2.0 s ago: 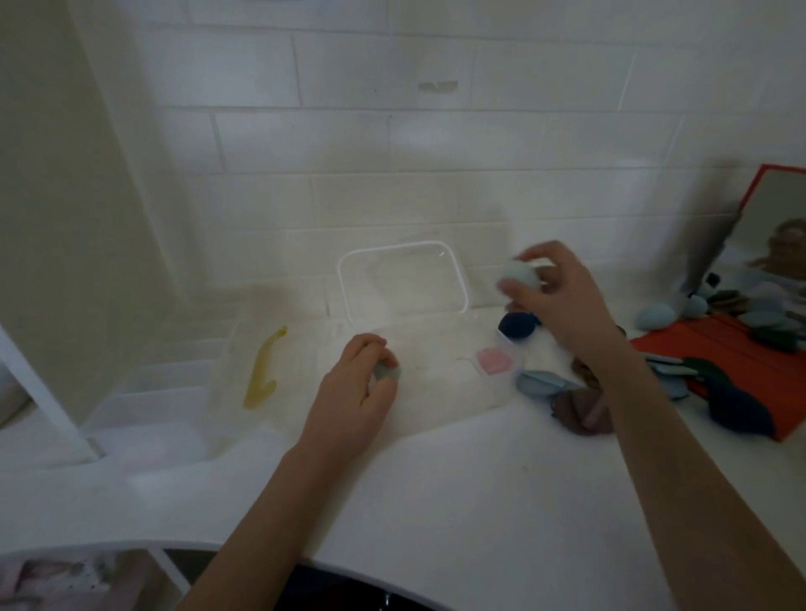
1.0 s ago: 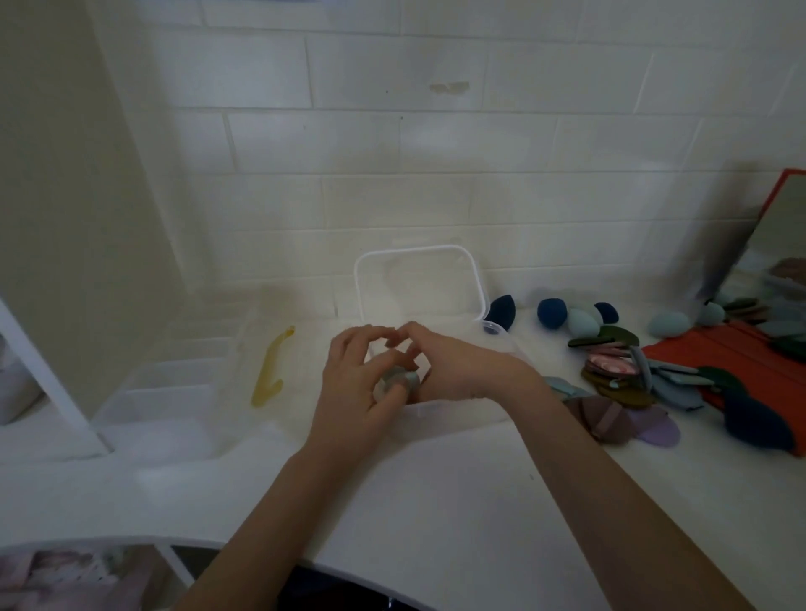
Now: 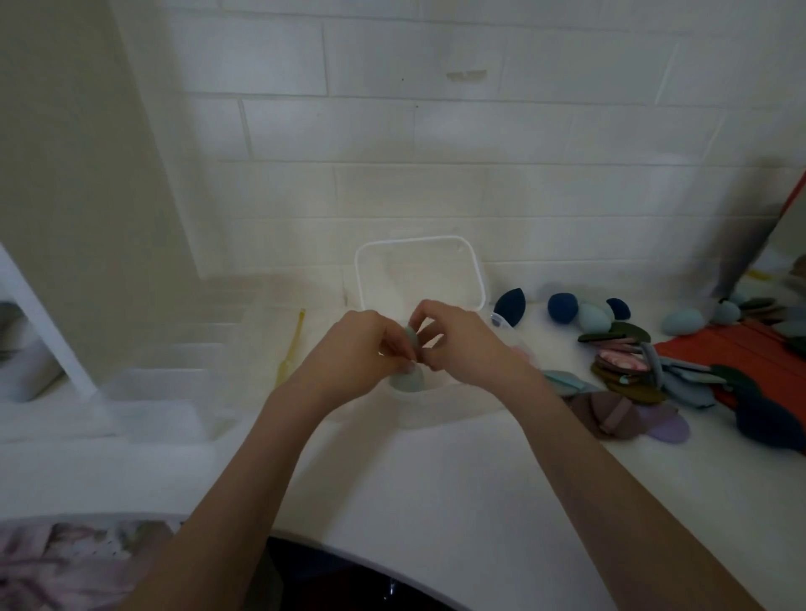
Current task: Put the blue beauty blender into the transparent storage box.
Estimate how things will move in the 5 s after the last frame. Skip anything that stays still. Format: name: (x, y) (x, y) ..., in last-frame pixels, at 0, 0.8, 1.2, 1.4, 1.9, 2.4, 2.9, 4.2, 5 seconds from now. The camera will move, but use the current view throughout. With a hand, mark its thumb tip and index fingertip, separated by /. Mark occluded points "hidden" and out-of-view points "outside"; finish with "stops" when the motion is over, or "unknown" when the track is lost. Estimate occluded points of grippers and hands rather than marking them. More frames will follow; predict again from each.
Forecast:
transparent storage box with hinged lid: (443, 391) (443, 391) (443, 391) (443, 391) (443, 391) (443, 391) (443, 391) (453, 395) (477, 359)
gray-green beauty blender: (409, 338) (393, 348) (384, 353) (387, 354) (400, 355) (408, 356) (395, 353) hidden (406, 367)
light blue teardrop beauty blender: (594, 320) (594, 320) (594, 320) (594, 320) (586, 283) (579, 250) (423, 360) (399, 400) (399, 402)
left hand: (409, 366)/(417, 360) (400, 362)/(407, 360) (407, 377)/(408, 350) (397, 376)/(401, 352) (406, 367)/(418, 352) (413, 365)/(425, 350) (408, 372)/(424, 350) (409, 359)/(427, 356) (416, 338)/(432, 343)
right hand: (413, 355)/(413, 336) (405, 392)/(403, 373) (395, 388)/(402, 357) (404, 386)/(399, 358) (580, 310)/(582, 283) (547, 255)/(562, 232) (427, 367)/(417, 335) (425, 390)/(430, 406) (431, 392)/(425, 404)

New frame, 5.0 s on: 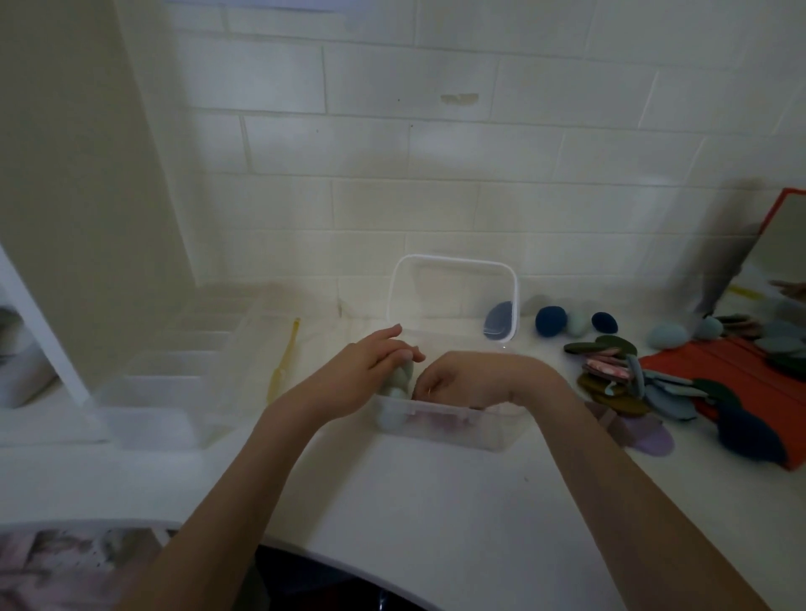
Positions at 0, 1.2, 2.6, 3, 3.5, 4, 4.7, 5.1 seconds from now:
gray-green beauty blender: (398, 377) hidden hidden hidden (418, 349) (419, 357) (415, 343) hidden
light blue egg-shaped beauty blender: (669, 336) (669, 336) hidden hidden (470, 363) hidden hidden (472, 343)
small pale green beauty blender: (578, 324) (578, 324) (574, 320) (544, 270) (445, 343) (445, 352) (442, 353) (443, 345)
left hand: (408, 348)/(423, 353) (420, 386)/(434, 371) (435, 361)/(436, 377) (435, 362)/(442, 362) (439, 359)/(416, 321) (431, 361)/(439, 345) (439, 359)/(445, 368) (443, 345)/(435, 366)
right hand: (422, 401)/(416, 413) (455, 342)/(435, 342) (563, 337)/(567, 315) (532, 258)/(533, 252) (443, 334)/(453, 329) (444, 341)/(446, 337) (447, 338)/(447, 338) (458, 325)/(456, 319)

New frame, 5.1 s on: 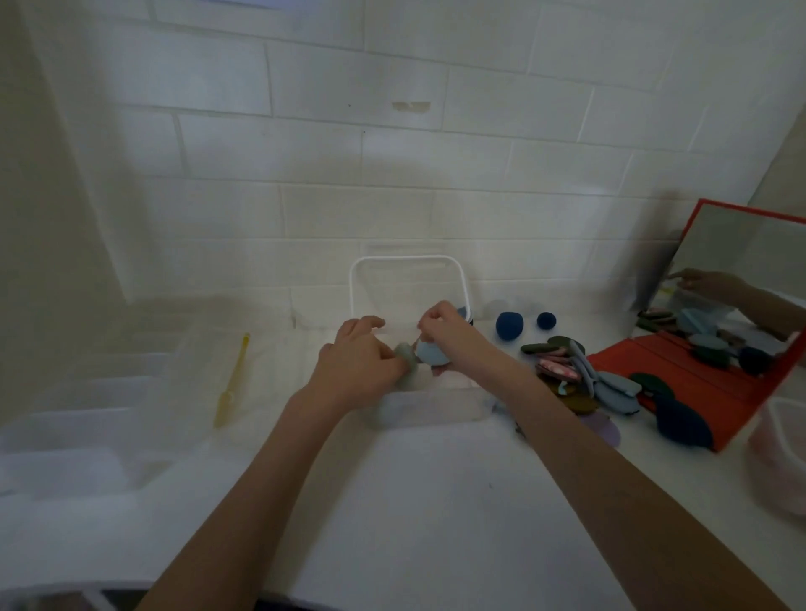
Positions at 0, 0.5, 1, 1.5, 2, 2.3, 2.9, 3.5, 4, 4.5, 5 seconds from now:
gray-green beauty blender: hidden hidden hidden (383, 352) (386, 354) (387, 354) (380, 355) (366, 355) stops
light blue egg-shaped beauty blender: (433, 353) (432, 344) (421, 368) (407, 371) (409, 377) (412, 377) (409, 377) (397, 376) (396, 376) (395, 376) (392, 367)
small pale green beauty blender: (405, 358) (405, 357) (401, 356) (398, 355) (392, 356) (390, 356) (386, 356) (383, 356) stops
small blue beauty blender: (547, 321) (547, 321) (547, 321) (547, 321) (547, 321) (547, 321) (547, 321) (547, 321) (504, 318) (451, 314) (400, 395)
large navy beauty blender: (684, 425) (684, 425) (684, 425) (684, 425) (684, 425) (684, 425) (613, 343) (496, 326) (512, 350) (512, 350) hidden
left hand: (405, 355)/(396, 377) (400, 359)/(401, 371) (392, 358)/(401, 371) (418, 372)/(406, 350) (418, 377)/(405, 367) (410, 368)/(406, 361) (408, 369)/(404, 364) (403, 372)/(393, 362) (399, 370)/(396, 361) (403, 368)/(396, 359) (399, 362)/(396, 356)
right hand: (418, 334)/(416, 328) (434, 330)/(404, 321) (411, 373)/(405, 358) (395, 391)/(410, 366) (434, 345)/(430, 351) (649, 354)/(655, 337) (606, 324)/(597, 331) (486, 322)/(503, 313) (536, 331)/(539, 318) (450, 303)/(444, 296) (404, 390)/(397, 383)

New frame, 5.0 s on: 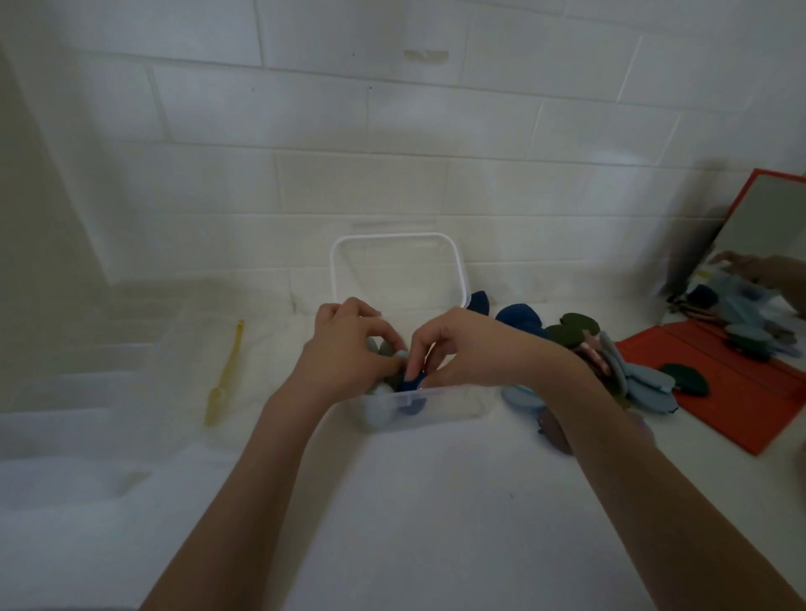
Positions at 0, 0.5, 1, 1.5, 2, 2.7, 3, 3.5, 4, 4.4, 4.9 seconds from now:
gray-green beauty blender: (373, 345) (374, 345) hidden hidden hidden hidden hidden (380, 375) hidden hidden hidden
light blue egg-shaped beauty blender: (402, 362) (404, 362) (407, 371) (403, 365) (406, 368) (450, 361) (452, 367) (455, 366) (450, 371) (410, 359) (397, 370)
small pale green beauty blender: (387, 349) (388, 349) (388, 349) (387, 350) (392, 349) (398, 338) (400, 333) (405, 324) (398, 345) (385, 341) hidden
left hand: (409, 354)/(405, 348) (411, 358)/(406, 350) (413, 356)/(406, 349) (410, 356)/(403, 350) (392, 311)/(403, 340) (402, 330)/(405, 340) (392, 333)/(406, 357) (416, 334)/(413, 306) (397, 348)/(416, 326) (389, 339)/(389, 330) (390, 328)/(390, 328)
right hand: (415, 388)/(407, 380) (412, 391)/(407, 383) (419, 381)/(413, 371) (411, 391)/(411, 397) (450, 342)/(435, 346) (446, 365)/(451, 335) (455, 367)/(456, 347) (421, 304)/(423, 305) (436, 373)/(439, 363) (405, 365)/(390, 347) (397, 377)/(393, 357)

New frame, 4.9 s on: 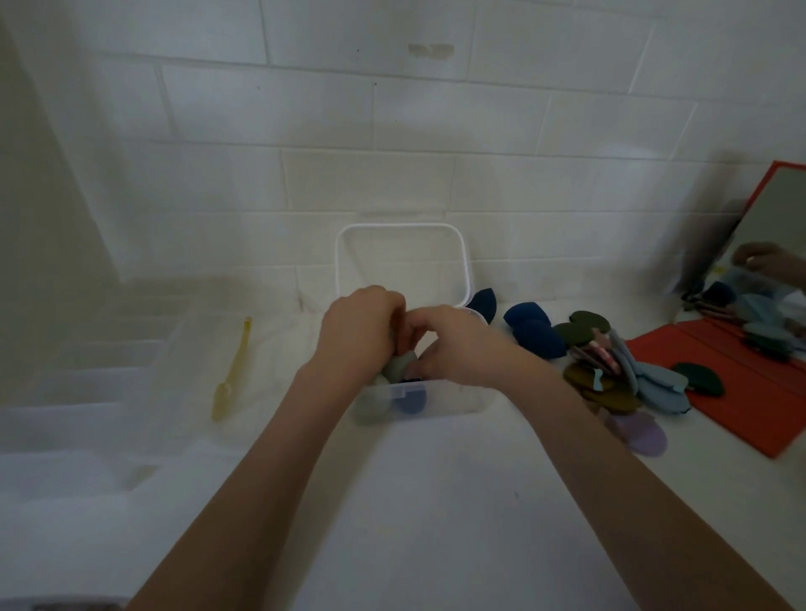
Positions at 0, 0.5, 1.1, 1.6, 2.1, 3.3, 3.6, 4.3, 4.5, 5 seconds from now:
small blue beauty blender: (409, 397) (409, 397) (404, 386) (409, 381) (420, 377) (426, 353) (425, 348) (401, 389) stops
left hand: (395, 325)/(396, 325) (410, 344)/(414, 335) (400, 348)/(405, 347) (401, 343)/(405, 343) (406, 346)/(407, 344) (405, 344)/(408, 342) (406, 344)/(408, 342) (400, 346)/(407, 345) (396, 352)/(402, 350) (403, 351)/(408, 352)
right hand: (402, 374)/(398, 354) (392, 372)/(411, 358) (408, 387)/(403, 369) (417, 379)/(404, 364) (431, 376)/(403, 375) (437, 361)/(404, 343) (429, 365)/(415, 338) (416, 379)/(403, 374) (414, 377)/(405, 374) (422, 367)/(413, 364)

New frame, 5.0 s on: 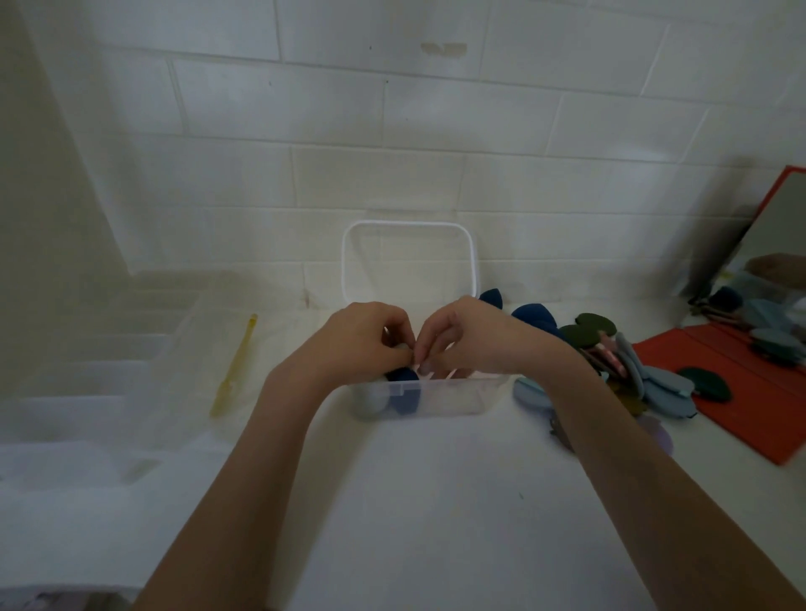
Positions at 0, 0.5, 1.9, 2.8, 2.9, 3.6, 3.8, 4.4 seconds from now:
light blue egg-shaped beauty blender: (402, 353) (400, 363) (399, 352) (410, 366) stops
small blue beauty blender: (403, 391) (434, 375) (401, 392) (413, 413) stops
large navy beauty blender: (550, 337) (550, 337) (550, 337) (550, 337) (548, 340) (456, 352) (443, 356) (441, 356)
left hand: (409, 350)/(414, 351) (415, 353)/(406, 345) (415, 358)/(404, 345) (435, 387)/(415, 359) (433, 386)/(416, 359) (434, 386)/(419, 358) (430, 383)/(418, 352) (438, 381)/(447, 352)
right hand: (428, 366)/(418, 363) (426, 381)/(415, 365) (418, 374)/(417, 370) (547, 322)/(555, 313) (544, 351)/(565, 346) (454, 355)/(435, 323) (447, 349)/(440, 327) (449, 325)/(443, 316)

